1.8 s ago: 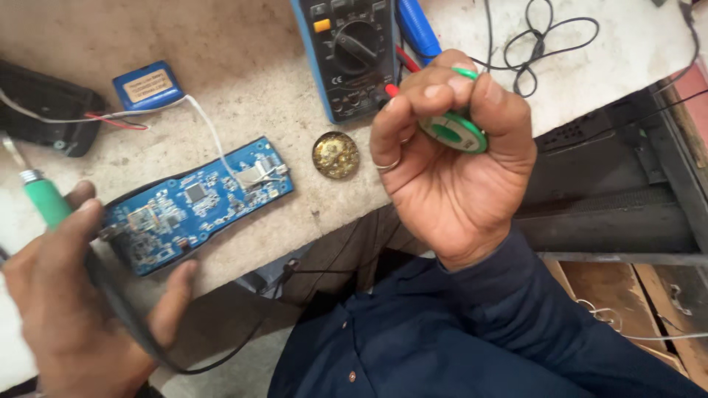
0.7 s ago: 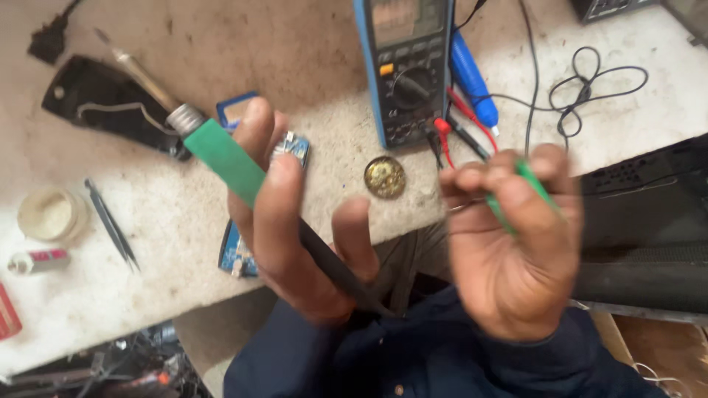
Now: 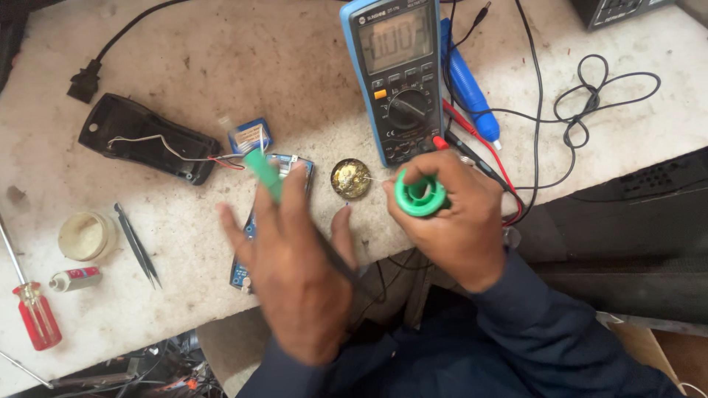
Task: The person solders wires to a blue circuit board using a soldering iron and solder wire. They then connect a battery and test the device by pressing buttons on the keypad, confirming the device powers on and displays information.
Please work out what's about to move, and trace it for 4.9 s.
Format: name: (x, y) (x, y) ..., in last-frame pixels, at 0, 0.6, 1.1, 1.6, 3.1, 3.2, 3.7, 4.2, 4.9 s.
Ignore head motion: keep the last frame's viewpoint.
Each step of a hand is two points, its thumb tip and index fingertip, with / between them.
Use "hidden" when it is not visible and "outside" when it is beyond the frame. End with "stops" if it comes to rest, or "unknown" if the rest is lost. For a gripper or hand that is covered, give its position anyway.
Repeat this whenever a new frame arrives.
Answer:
green-grip soldering iron: (272, 182) (202, 259) (167, 261) (195, 258) (211, 272) (211, 272) (203, 271) (194, 276) (195, 276)
green solder wire spool: (420, 193) (367, 186) (393, 200) (354, 205) (306, 213) (306, 212) (308, 214) (303, 220) (296, 228)
left hand: (344, 215)/(296, 169) (291, 265)/(227, 242) (271, 279)/(187, 249) (307, 279)/(201, 249) (206, 278)/(199, 263) (206, 278)/(199, 263) (194, 276)/(188, 264) (178, 285)/(174, 271) (183, 285)/(178, 273)
right hand: (387, 186)/(414, 178) (344, 180)/(359, 168) (354, 205)/(378, 191) (318, 210)/(336, 193) (282, 221)/(287, 199) (282, 220)/(287, 198) (283, 221)/(287, 201) (277, 232)/(282, 208) (271, 243)/(275, 218)

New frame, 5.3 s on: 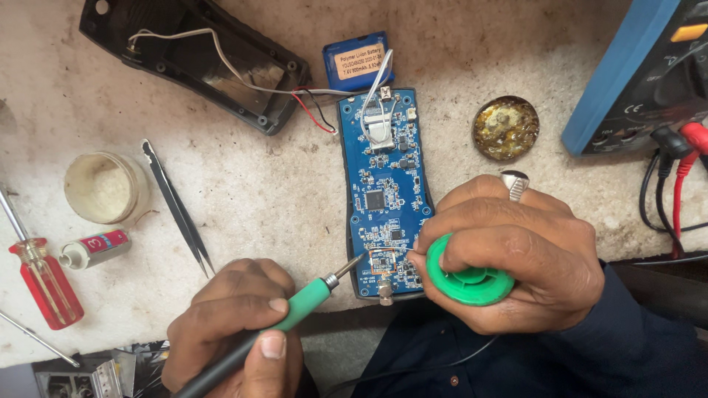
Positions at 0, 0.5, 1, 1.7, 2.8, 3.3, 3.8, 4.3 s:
green-grip soldering iron: (295, 310) (299, 307) (298, 306) (297, 307) (257, 276) (257, 225) (246, 206) outside
green solder wire spool: (470, 271) (466, 272) (464, 273) (476, 269) (498, 255) outside outside outside
left hand: (278, 325)/(262, 308) (282, 320)/(268, 303) (284, 318)/(269, 302) (279, 319)/(268, 303) (241, 322)/(221, 279) (272, 303)/(250, 257) (275, 270)/(253, 258) outside
right hand: (409, 271)/(443, 256) (406, 274)/(439, 256) (405, 269)/(437, 256) (410, 266)/(450, 246) (428, 254)/(487, 243) (697, 320)/outside outside outside

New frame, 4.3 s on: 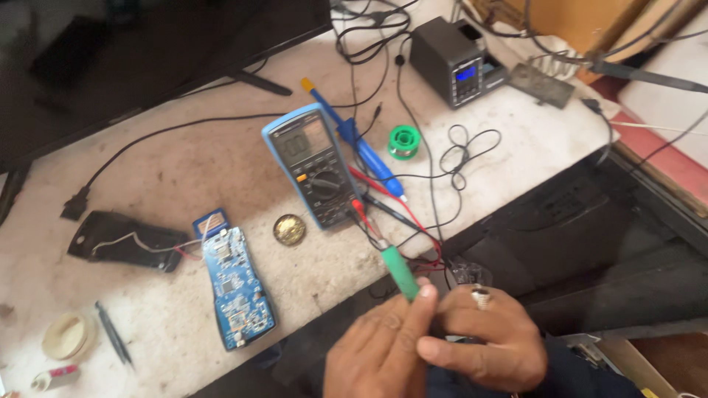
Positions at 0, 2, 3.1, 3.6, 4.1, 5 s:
green-grip soldering iron: (405, 281) (481, 47) stops
blue digital multimeter: (312, 166) (312, 166) (315, 151) (464, 111) (416, 118) (423, 122)
red and black test probes: (379, 196) (379, 196) (379, 196) (379, 196) (379, 196) (347, 181)
left hand: (408, 329)/(418, 294) (299, 387)/(287, 370) unknown
right hand: (439, 353)/(436, 337) (354, 197)/(354, 177) (304, 200)/(344, 116) (456, 163)/(473, 62) (401, 157)/(408, 141) (356, 199)/(360, 188)

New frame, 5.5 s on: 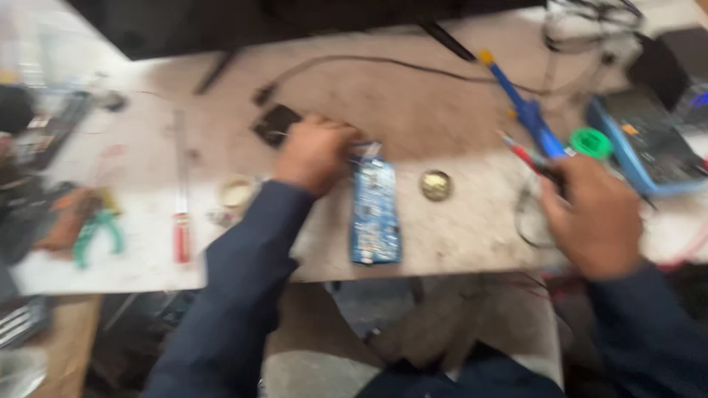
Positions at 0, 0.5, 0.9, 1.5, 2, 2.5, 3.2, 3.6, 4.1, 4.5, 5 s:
red and black test probes: (533, 161) (523, 187) (514, 208) (481, 153) (494, 167) (490, 168) (485, 170) stops
blue battery pack: (363, 147) (354, 84) (367, 137) (396, 152) (416, 163) (414, 168) (405, 164) (377, 128) (370, 133) stops
small round flux tin: (436, 185) (436, 185) (436, 185) (481, 134) (478, 140) stops
left hand: (351, 151)/(355, 147) (358, 113)/(349, 100) (383, 158)/(376, 138) (402, 153)/(406, 139) (432, 181)/(430, 175) (435, 211)/(433, 200) (415, 151)/(421, 150) (399, 158)/(396, 159) (396, 168)/(388, 166) (392, 173)/(391, 171) (398, 164)/(397, 164)
right hand: (540, 182)/(557, 174) (559, 200)/(553, 196) (485, 212)/(484, 199) (460, 164)/(493, 122) (485, 156)/(494, 148) (480, 159)/(488, 152) (474, 163)/(483, 157) (471, 163)/(482, 157) (471, 164)/(481, 158) (471, 164)/(480, 158) (472, 169)/(480, 152)

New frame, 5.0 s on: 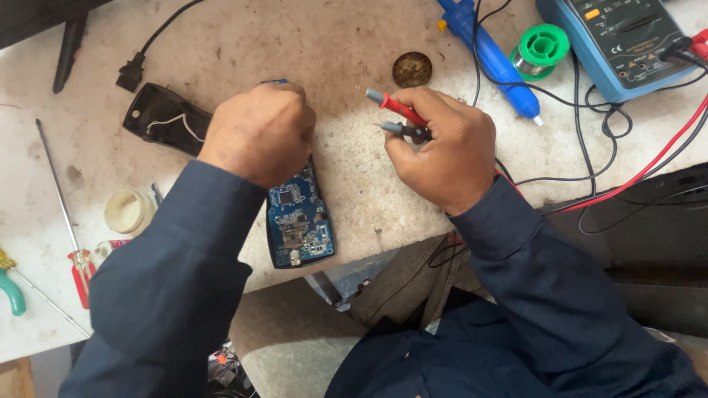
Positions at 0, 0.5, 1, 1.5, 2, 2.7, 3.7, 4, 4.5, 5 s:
handheld keypad device with blue circuit board: (298, 203) (298, 203) (283, 186) (261, 113) (250, 108) (251, 106) (250, 107) (253, 109) (258, 111) (262, 113)
red and black test probes: (406, 119) (360, 107) (399, 125) stops
left hand: (299, 136)/(300, 135) (286, 296)/(273, 221) (264, 259)/(234, 219) (229, 159)/(232, 143) (237, 154)/(235, 137) stops
right hand: (391, 126)/(396, 100) (377, 138)/(357, 113) (303, 199)/(257, 183) (260, 124)/(251, 78) (264, 172)/(245, 54) (263, 171)/(243, 57) (260, 172)/(241, 59) (275, 147)/(247, 69) (276, 137)/(254, 86) (278, 135)/(261, 104)

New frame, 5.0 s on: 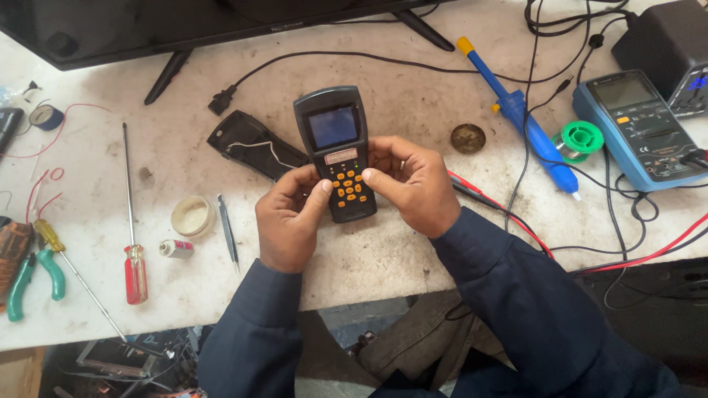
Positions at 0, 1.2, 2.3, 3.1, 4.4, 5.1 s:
handheld keypad device with blue circuit board: (337, 155) (349, 164) (348, 170) (346, 166) (341, 171) (341, 173)
left hand: (326, 186)/(325, 168) (339, 180)/(342, 166) (341, 181)/(344, 167) (338, 183)/(339, 162) (338, 183)/(336, 171) (338, 185)/(335, 172)
right hand: (367, 174)/(357, 147) (369, 173)/(364, 152) (356, 190)/(359, 157) (366, 180)/(358, 152) (356, 184)/(351, 157) (357, 185)/(351, 158)

